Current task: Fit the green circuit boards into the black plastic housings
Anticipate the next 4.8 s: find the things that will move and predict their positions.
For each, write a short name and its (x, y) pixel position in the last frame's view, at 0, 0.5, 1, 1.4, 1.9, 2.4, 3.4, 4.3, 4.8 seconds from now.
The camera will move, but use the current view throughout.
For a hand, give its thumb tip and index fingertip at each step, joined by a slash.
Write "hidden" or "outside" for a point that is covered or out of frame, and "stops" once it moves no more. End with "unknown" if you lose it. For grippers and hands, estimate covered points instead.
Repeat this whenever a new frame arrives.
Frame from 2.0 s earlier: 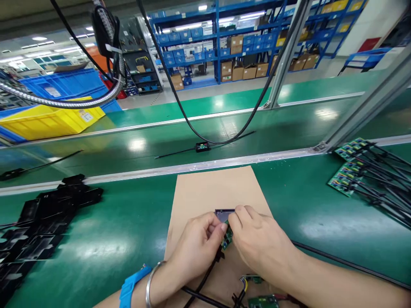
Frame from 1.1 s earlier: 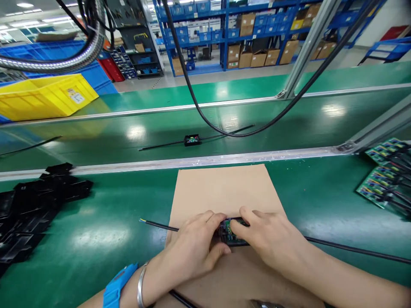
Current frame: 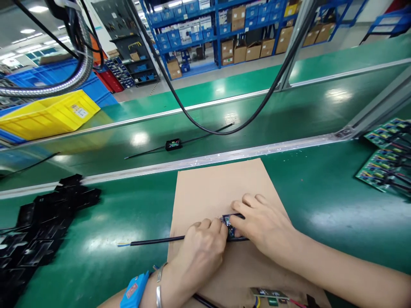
green circuit board with cables: (230, 227) (228, 230) (244, 226) (243, 226) (243, 226) (242, 227) (244, 227) (232, 231) (230, 232)
black plastic housing: (232, 228) (228, 232) (241, 226) (238, 224) (238, 225) (237, 225) (241, 228) (231, 233) (229, 233)
left hand: (210, 237)/(220, 239) (212, 233)/(219, 237) (231, 244)/(247, 233) (227, 242)/(242, 236) (233, 243)/(241, 240) (235, 242)/(245, 235) (237, 245)/(249, 227) (216, 231)/(221, 228) (217, 230)/(222, 231)
right hand: (237, 223)/(239, 228) (232, 251)/(241, 254) (269, 231)/(261, 226) (262, 226)/(274, 238) (260, 225)/(267, 238) (256, 230)/(269, 241) (264, 226)/(255, 222) (240, 247)/(228, 226) (241, 240)/(229, 230)

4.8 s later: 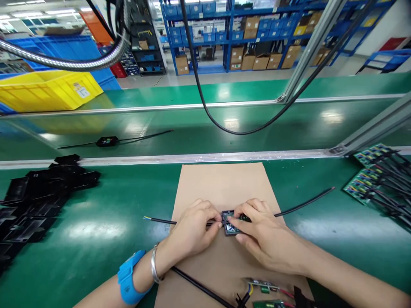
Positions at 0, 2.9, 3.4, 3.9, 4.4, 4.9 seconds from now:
black plastic housing: (232, 223) (171, 127) stops
black plastic housing: hidden hidden hidden (141, 156) (226, 172) (242, 195)
black plastic housing: hidden (113, 175) (225, 203) (225, 203) (236, 209) (233, 217)
black plastic housing: hidden hidden (237, 232) (237, 232) (264, 236) (248, 239)
left hand: (218, 221)/(222, 223) (114, 180)/(117, 176) (183, 198)/(184, 188) (148, 164)/(146, 161) (216, 157)/(221, 167) (241, 189)/(249, 188)

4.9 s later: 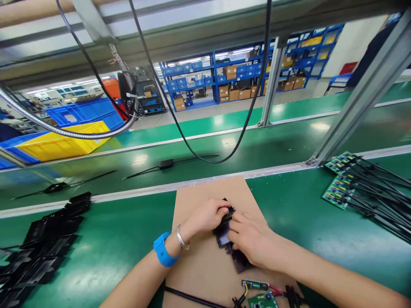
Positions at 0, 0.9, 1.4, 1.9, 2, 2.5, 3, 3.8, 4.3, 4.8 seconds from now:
green circuit board with cables: (255, 285) (245, 261) (222, 217) (224, 224) (225, 225) (226, 230) (225, 230) (222, 231) (226, 228) (232, 225)
black plastic housing: (225, 214) (224, 222) (224, 222) (216, 214) (217, 215) (219, 218) (218, 218) (223, 218) (224, 219) (226, 216)
black plastic housing: (241, 259) (247, 270) stops
left hand: (227, 209)/(235, 207) (244, 261)/(243, 272) (218, 223)/(217, 222) (217, 227)/(219, 211) (217, 227)/(219, 212) (218, 231)/(219, 216) (215, 231)/(215, 219) (205, 226)/(211, 231) (208, 231)/(215, 225) (232, 245)/(235, 226)
right hand: (233, 243)/(234, 245) (258, 251)/(246, 246) (234, 208)/(232, 213) (231, 217)/(228, 221) (231, 219)/(230, 223) (229, 222)/(226, 224) (229, 224)/(226, 227) (228, 223)/(221, 224) (233, 224)/(222, 222) (236, 229)/(228, 213)

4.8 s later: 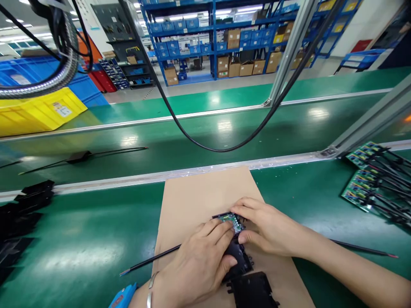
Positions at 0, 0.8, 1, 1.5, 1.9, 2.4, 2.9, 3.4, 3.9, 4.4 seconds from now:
green circuit board with cables: (231, 224) (226, 222) (226, 222) (222, 222) (223, 222) (228, 225) (233, 222) (221, 229) (216, 232) (228, 235)
black plastic housing: (230, 225) (226, 224) (227, 223) (225, 224) (225, 224) (228, 225) (232, 223) (223, 229) (219, 231) (228, 234)
left hand: (236, 260)/(239, 232) (228, 245)/(234, 237) (228, 245)/(234, 239) (224, 246)/(229, 245) (223, 245)/(234, 236) (227, 244)/(237, 226) (231, 245)/(240, 226) (206, 233)/(209, 219) (207, 232)/(210, 233) (206, 231)/(209, 231)
right hand: (240, 237)/(229, 216) (253, 221)/(251, 230) (253, 221)/(244, 232) (254, 218)/(242, 231) (256, 216)/(245, 229) (249, 222)/(244, 226) (250, 221)/(240, 225) (232, 222)/(230, 219) (217, 228)/(214, 220) (215, 238)/(215, 217)

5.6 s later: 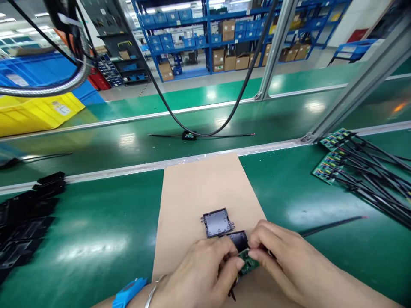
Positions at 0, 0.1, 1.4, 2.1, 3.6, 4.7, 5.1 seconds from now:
black plastic housing: (238, 240) (238, 240) (234, 250) (232, 247) (234, 249) (235, 244) (237, 245)
green circuit board with cables: (248, 261) (243, 260) (234, 249) (230, 247) (234, 247) (236, 242) (238, 243)
left hand: (239, 267)/(237, 270) (233, 256)/(232, 265) (220, 264)/(224, 237) (213, 248)/(223, 248) (222, 261)/(229, 258) (230, 265)/(238, 254) (231, 265)/(238, 255)
right hand: (259, 250)/(257, 260) (253, 249)/(246, 254) (243, 251)/(234, 253) (235, 248)/(240, 256) (251, 258)/(240, 246) (261, 247)/(257, 258) (259, 243)/(256, 257)

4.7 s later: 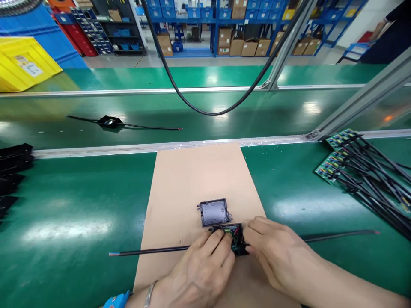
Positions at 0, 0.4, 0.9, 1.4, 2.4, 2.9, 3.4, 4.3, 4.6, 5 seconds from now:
black plastic housing: (231, 240) (227, 238) (224, 233) (236, 241) (261, 257) hidden (196, 103) hidden hidden hidden
green circuit board with cables: (231, 237) (227, 236) (224, 228) (237, 238) (259, 255) hidden (196, 103) hidden hidden hidden
strip of green circuit boards with cables: (342, 139) (342, 139) (342, 139) (342, 139) (342, 139) (342, 139) (342, 139) (349, 138) (352, 138) (381, 142)
left hand: (224, 261)/(232, 249) (225, 261)/(232, 250) (228, 259)/(240, 238) (219, 264)/(241, 237) (204, 246)/(209, 243) (204, 255)/(212, 253) (194, 116)/(192, 111) (217, 175)/(218, 174) (298, 206)/(293, 205) (337, 160)/(317, 173)
right hand: (259, 244)/(255, 255) (258, 240)/(253, 253) (252, 244)/(253, 254) (257, 236)/(249, 239) (238, 261)/(225, 244) (230, 267)/(220, 249) (275, 216)/(265, 212) (378, 135)/(382, 132) (370, 141)/(378, 136) outside

